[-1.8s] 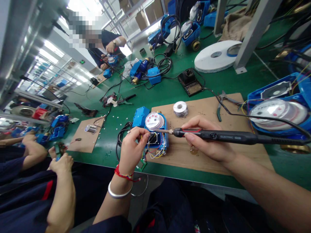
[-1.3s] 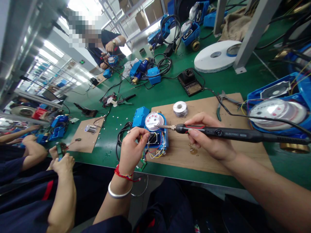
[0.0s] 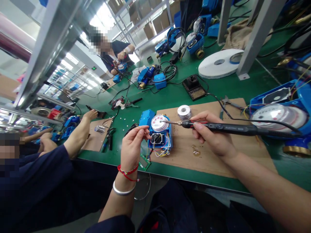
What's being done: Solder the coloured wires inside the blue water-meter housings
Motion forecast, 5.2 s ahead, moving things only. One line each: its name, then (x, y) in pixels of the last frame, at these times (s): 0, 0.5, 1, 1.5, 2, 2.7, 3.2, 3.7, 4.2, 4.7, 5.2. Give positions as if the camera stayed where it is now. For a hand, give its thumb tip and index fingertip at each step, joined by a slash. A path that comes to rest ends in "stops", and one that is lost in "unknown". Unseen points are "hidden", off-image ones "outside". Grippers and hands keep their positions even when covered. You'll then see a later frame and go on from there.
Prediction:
black soldering iron: (225, 127) (227, 128) (226, 128) (228, 121) (224, 113) (229, 115) (223, 119) (217, 120) stops
left hand: (145, 131)/(148, 127) (152, 132)/(154, 131) (154, 132)/(153, 133) (154, 125)/(153, 126) (158, 126)/(156, 128) (156, 127)/(156, 128) (156, 126)/(156, 128) (158, 125)/(157, 126) stops
right hand: (193, 124)/(192, 122) (193, 124)/(192, 122) (193, 124)/(192, 122) (198, 114)/(198, 114) (199, 109)/(199, 110) (202, 108)/(202, 110) (194, 117)/(192, 119) (190, 119)/(189, 121) (189, 120)/(188, 122) (189, 119)/(188, 122) (192, 118)/(191, 120)

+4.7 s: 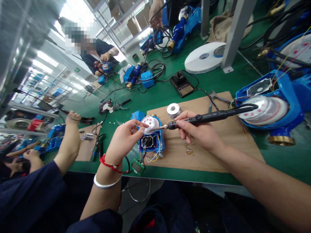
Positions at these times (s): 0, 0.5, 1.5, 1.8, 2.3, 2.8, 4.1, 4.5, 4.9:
black soldering iron: (204, 118) (205, 117) (210, 117) (210, 117) (209, 116) (211, 116) (214, 117) (216, 114) (212, 116)
left hand: (146, 129)/(147, 129) (145, 128)/(146, 128) (129, 128)/(132, 125) (128, 133)/(132, 129) (139, 136)/(139, 134) (146, 134)/(148, 135) (149, 131)/(149, 134) (150, 129)/(150, 132) (151, 129)/(151, 130)
right hand: (176, 121)/(176, 123) (179, 118)/(179, 120) (183, 116)/(181, 118) (184, 115)/(182, 117) (186, 114)/(184, 117) (186, 113)/(184, 116) (188, 112)/(186, 115) (191, 110)/(193, 119) (183, 115)/(187, 121)

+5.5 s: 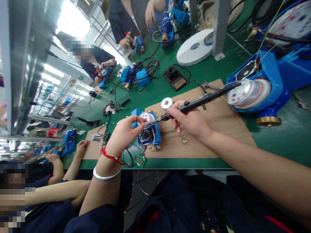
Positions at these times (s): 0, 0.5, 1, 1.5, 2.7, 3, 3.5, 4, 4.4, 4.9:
left hand: (144, 124)/(146, 124) (144, 123)/(145, 125) (144, 124)/(145, 125) (144, 124)/(145, 125) (144, 123)/(144, 124) (144, 123)/(144, 125) (141, 123)/(143, 125) (137, 138)/(139, 135) (122, 139)/(126, 136) (134, 135)/(135, 127)

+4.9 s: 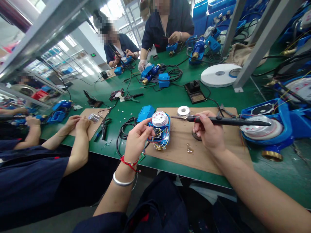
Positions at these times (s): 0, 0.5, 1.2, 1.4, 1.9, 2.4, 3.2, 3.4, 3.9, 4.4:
black soldering iron: (218, 121) (218, 121) (212, 122) (212, 122) (212, 122) (212, 122) (215, 122) (216, 122) stops
left hand: (153, 127)/(154, 121) (156, 127)/(157, 128) (159, 123)/(161, 124) (161, 122)/(161, 124) (161, 122)/(162, 124) (162, 122)/(162, 124) (161, 122)/(161, 124) (161, 122)/(162, 124) (160, 122)/(160, 124) (157, 134)/(159, 133)
right hand: (200, 114)/(197, 118) (201, 115)/(197, 119) (191, 119)/(189, 121) (190, 119)/(188, 122) (190, 119)/(188, 122) (190, 119)/(188, 122) (194, 118)/(192, 120) (195, 117)/(192, 120) (198, 115)/(194, 118) (200, 114)/(196, 116)

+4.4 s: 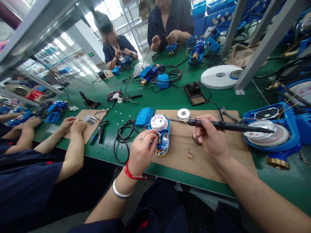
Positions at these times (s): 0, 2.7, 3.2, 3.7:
right hand: (202, 119)/(198, 121) (242, 177)/(232, 169) outside outside

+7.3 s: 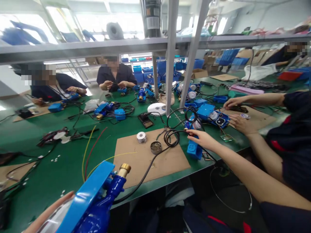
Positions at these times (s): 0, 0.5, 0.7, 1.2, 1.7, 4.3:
blue water meter with long loose wires: hidden hidden (86, 181) (75, 124) (74, 108) (99, 111)
small blue box with black cable: (194, 150) (226, 150) (219, 185) (72, 170) (92, 115) (108, 117)
right hand: (189, 136)/(186, 133) (209, 116)/(209, 125) (190, 113)/(188, 115) outside/(50, 121) (57, 95)/(77, 100) (89, 106)/(93, 108)

